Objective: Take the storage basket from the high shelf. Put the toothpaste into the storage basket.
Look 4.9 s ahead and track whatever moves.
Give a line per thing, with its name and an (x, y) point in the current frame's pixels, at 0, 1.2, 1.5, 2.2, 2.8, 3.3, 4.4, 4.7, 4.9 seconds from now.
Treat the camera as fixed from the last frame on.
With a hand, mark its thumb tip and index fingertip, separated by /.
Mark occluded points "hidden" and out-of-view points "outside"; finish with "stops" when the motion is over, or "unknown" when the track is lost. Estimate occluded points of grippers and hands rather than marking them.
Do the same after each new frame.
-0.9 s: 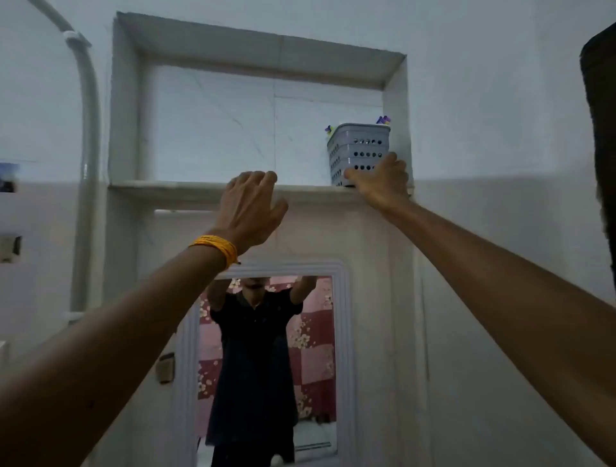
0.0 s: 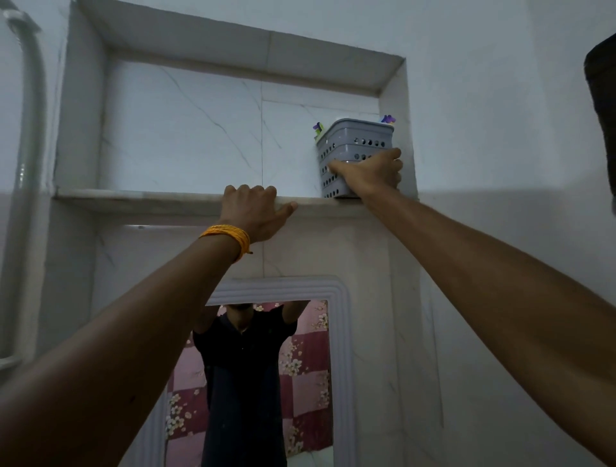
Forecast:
gray perforated storage basket: (354, 157) outside outside outside outside outside outside outside outside
left hand: (293, 202)/(265, 205) outside outside outside outside outside outside outside outside
right hand: (328, 165)/(386, 157) outside outside outside outside outside outside outside outside

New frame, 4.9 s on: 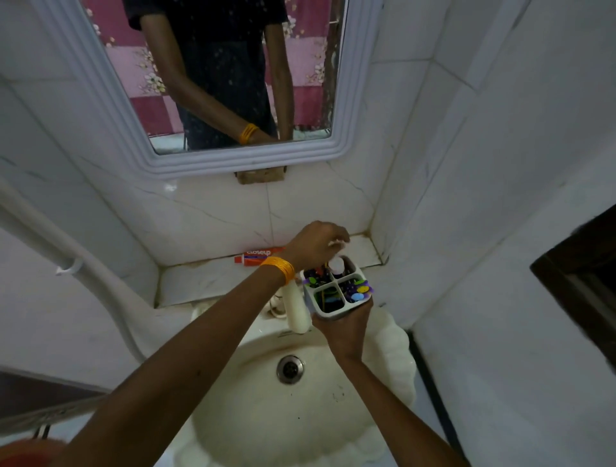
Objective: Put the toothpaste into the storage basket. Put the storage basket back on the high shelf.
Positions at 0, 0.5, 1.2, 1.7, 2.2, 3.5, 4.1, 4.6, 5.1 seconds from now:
gray perforated storage basket: (337, 291) (336, 288) (338, 287) (339, 287) (343, 288) (368, 190) outside hidden hidden
purple and red toothpaste tube with white cap: (337, 266) (339, 268) (338, 268) (338, 267) (340, 267) (373, 140) hidden hidden hidden
red toothpaste tube with red cap: (258, 257) (274, 255) (282, 208) (323, 278) (329, 300) (375, 179) hidden hidden hidden
left hand: (337, 245)/(344, 242) (253, 265)/(253, 255) (278, 204)/(270, 203) (323, 255)/(301, 259) (346, 280)/(327, 272) (290, 103)/(273, 128) unknown
right hand: (309, 319)/(353, 288) (310, 323)/(348, 292) (311, 316)/(354, 287) (309, 309)/(353, 281) (309, 311)/(353, 283) (340, 215)/(393, 171) outside unknown

